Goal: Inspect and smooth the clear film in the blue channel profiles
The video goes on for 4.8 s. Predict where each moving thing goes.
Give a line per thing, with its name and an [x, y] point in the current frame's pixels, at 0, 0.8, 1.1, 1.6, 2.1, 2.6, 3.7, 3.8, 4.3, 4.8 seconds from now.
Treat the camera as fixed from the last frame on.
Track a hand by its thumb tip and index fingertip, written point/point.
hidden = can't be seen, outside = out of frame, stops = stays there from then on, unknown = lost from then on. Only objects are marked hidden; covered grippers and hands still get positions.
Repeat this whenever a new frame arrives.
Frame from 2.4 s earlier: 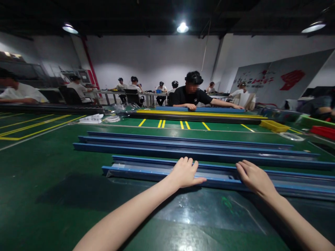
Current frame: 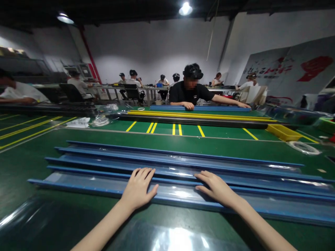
blue channel profile: [181, 195] [168, 190] [170, 190] [170, 188] [170, 180] [170, 169] [177, 171] stops
blue channel profile: [179, 176] [179, 176] [179, 176] [169, 176] [170, 169] [170, 158] [175, 158] stops
blue channel profile: [178, 162] [178, 162] [178, 162] [178, 162] [170, 158] [171, 149] [178, 148] stops
left hand: [156, 185]/[156, 172] [156, 181]/[156, 172] [155, 180]/[155, 172] [153, 179]/[154, 172] [151, 171]/[152, 167] [146, 160]/[148, 157] [171, 147]/[169, 140] [172, 148]/[169, 140] stops
right hand: [197, 186]/[194, 177] [196, 183]/[193, 176] [194, 182]/[193, 176] [195, 181]/[197, 176] [192, 174]/[194, 172] [183, 163]/[186, 162] [188, 150]/[189, 142] stops

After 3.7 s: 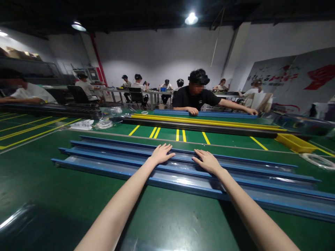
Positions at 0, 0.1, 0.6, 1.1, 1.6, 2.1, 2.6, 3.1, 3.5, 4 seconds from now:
blue channel profile: [182, 155] [182, 155] [183, 156] [183, 153] [181, 148] [177, 178] [167, 200] [160, 205] [161, 205] [155, 201]
left hand: [175, 155]/[173, 147] [176, 156]/[173, 147] [178, 156]/[173, 146] [178, 157]/[172, 145] [175, 155]/[170, 139] [167, 188]/[160, 162] [153, 213]/[149, 183] [148, 215]/[145, 186] [147, 214]/[145, 186] [139, 207]/[139, 183]
right hand: [193, 158]/[194, 150] [193, 158]/[194, 150] [190, 156]/[193, 149] [191, 156]/[196, 149] [193, 155]/[200, 143] [192, 192]/[197, 168] [178, 219]/[185, 190] [171, 222]/[179, 193] [194, 211]/[193, 195] [231, 204]/[230, 202]

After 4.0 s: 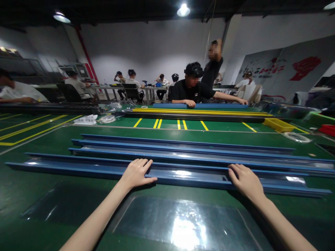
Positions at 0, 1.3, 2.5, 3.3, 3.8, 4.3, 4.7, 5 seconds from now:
blue channel profile: [167, 174] [157, 173] [146, 172] [138, 174] [133, 171] [125, 168] stops
left hand: [156, 178]/[152, 162] [185, 172]/[182, 165] [182, 171]/[181, 166] [192, 175]/[188, 170] [183, 171]/[182, 167] [182, 172]/[182, 166] [181, 168]/[181, 164] [168, 165]/[168, 160]
right hand: [228, 169]/[228, 169] [206, 169]/[207, 171] [235, 170]/[235, 175] [217, 174]/[218, 174] [216, 170]/[218, 175] [224, 180]/[218, 174] [227, 181]/[221, 174] [220, 176]/[217, 168]

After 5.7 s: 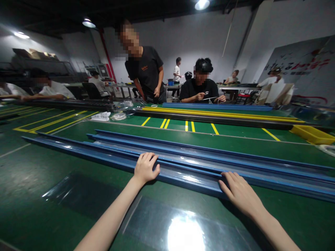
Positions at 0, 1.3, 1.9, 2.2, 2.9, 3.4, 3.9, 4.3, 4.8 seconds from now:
clear plastic film strip: [181, 224] [181, 224] [181, 224] [181, 224] [174, 214] [177, 190] [175, 175] [172, 170] [173, 168]
left hand: [157, 164]/[159, 158] [188, 173]/[189, 165] [179, 168]/[179, 163] [179, 168]/[179, 162] [180, 169]/[180, 162] [184, 171]/[181, 174] [163, 159]/[157, 162] [134, 145]/[128, 146] [163, 156]/[163, 155]
right hand: [219, 182]/[220, 176] [213, 174]/[213, 175] [190, 204]/[191, 190] [201, 244]/[203, 212] [202, 217]/[204, 216] [217, 183]/[208, 180] [220, 170]/[214, 170] [218, 169]/[213, 170] [209, 166]/[206, 166]

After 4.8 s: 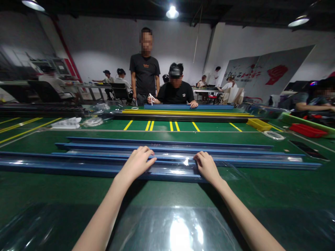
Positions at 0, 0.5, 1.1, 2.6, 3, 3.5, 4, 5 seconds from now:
left hand: [155, 158]/[154, 157] [174, 171]/[174, 161] [160, 171]/[161, 159] [166, 166]/[165, 158] [173, 173]/[174, 163] [157, 167]/[158, 161] [175, 176]/[174, 163] [177, 176]/[177, 164]
right hand: [197, 160]/[194, 160] [189, 161]/[188, 161] [204, 165]/[203, 168] [199, 175]/[197, 167] [199, 176]/[197, 167] [204, 172]/[202, 166] [199, 177]/[196, 167] [194, 181]/[193, 168]

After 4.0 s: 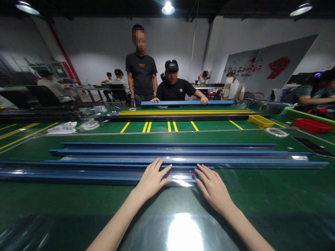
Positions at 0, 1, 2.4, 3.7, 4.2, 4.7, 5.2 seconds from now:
left hand: [171, 181]/[171, 166] [174, 181]/[174, 167] [167, 179]/[169, 166] [190, 186]/[187, 175] [187, 184]/[192, 175] [187, 185]/[191, 176] [187, 184]/[189, 178]
right hand: [197, 181]/[194, 171] [192, 186]/[191, 172] [198, 182]/[195, 170] [217, 165]/[220, 178] [216, 169]/[219, 181] [215, 172]/[221, 180] [214, 171]/[217, 175]

